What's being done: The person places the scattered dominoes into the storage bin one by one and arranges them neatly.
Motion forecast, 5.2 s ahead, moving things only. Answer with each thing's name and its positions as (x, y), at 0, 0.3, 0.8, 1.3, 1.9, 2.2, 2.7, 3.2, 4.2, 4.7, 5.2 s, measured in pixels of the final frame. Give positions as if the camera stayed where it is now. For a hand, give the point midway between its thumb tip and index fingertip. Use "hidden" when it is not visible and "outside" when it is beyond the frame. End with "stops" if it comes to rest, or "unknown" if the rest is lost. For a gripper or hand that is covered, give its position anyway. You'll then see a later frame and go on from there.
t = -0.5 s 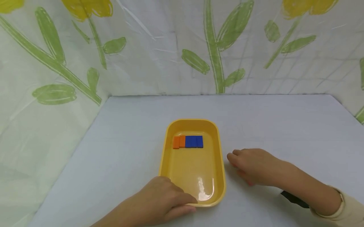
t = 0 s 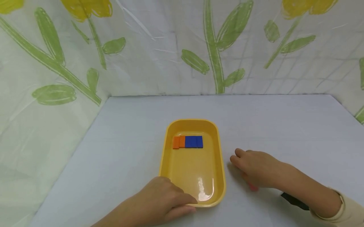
pink domino: hidden hidden (244, 174) (243, 173) (237, 164) (236, 161) (226, 151) (207, 158) (186, 178) (175, 164) (174, 155)
right hand: (240, 172) (239, 173) (242, 174) (240, 174) (232, 167) (232, 165) (223, 156) (203, 159) (186, 178) (187, 184) (184, 177)

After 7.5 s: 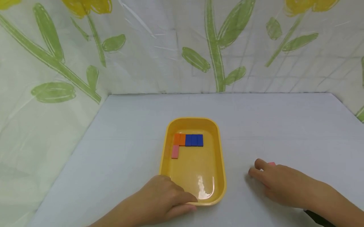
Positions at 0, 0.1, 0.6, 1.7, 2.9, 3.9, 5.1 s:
pink domino: (266, 186) (265, 185) (261, 183) (244, 168) (210, 168) (190, 179) (181, 152)
right hand: (257, 184) (258, 186) (257, 183) (242, 172) (208, 171) (188, 180) (188, 178)

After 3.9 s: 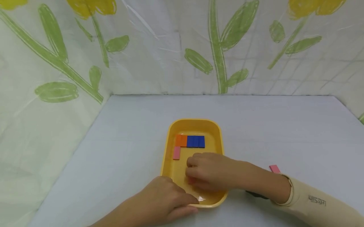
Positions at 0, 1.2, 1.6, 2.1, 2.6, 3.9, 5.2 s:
pink domino: (192, 180) (183, 153) stops
pink domino: (275, 170) (275, 170) (275, 170) hidden hidden (262, 170) (201, 174)
right hand: (190, 182) (190, 179) (190, 178) (202, 175) (229, 162) (259, 176) (198, 176)

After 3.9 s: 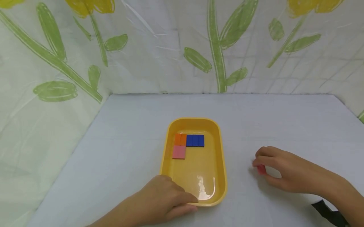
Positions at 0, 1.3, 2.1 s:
pink domino: (261, 168) (200, 172) (191, 180)
right hand: (258, 174) (197, 174) (191, 181)

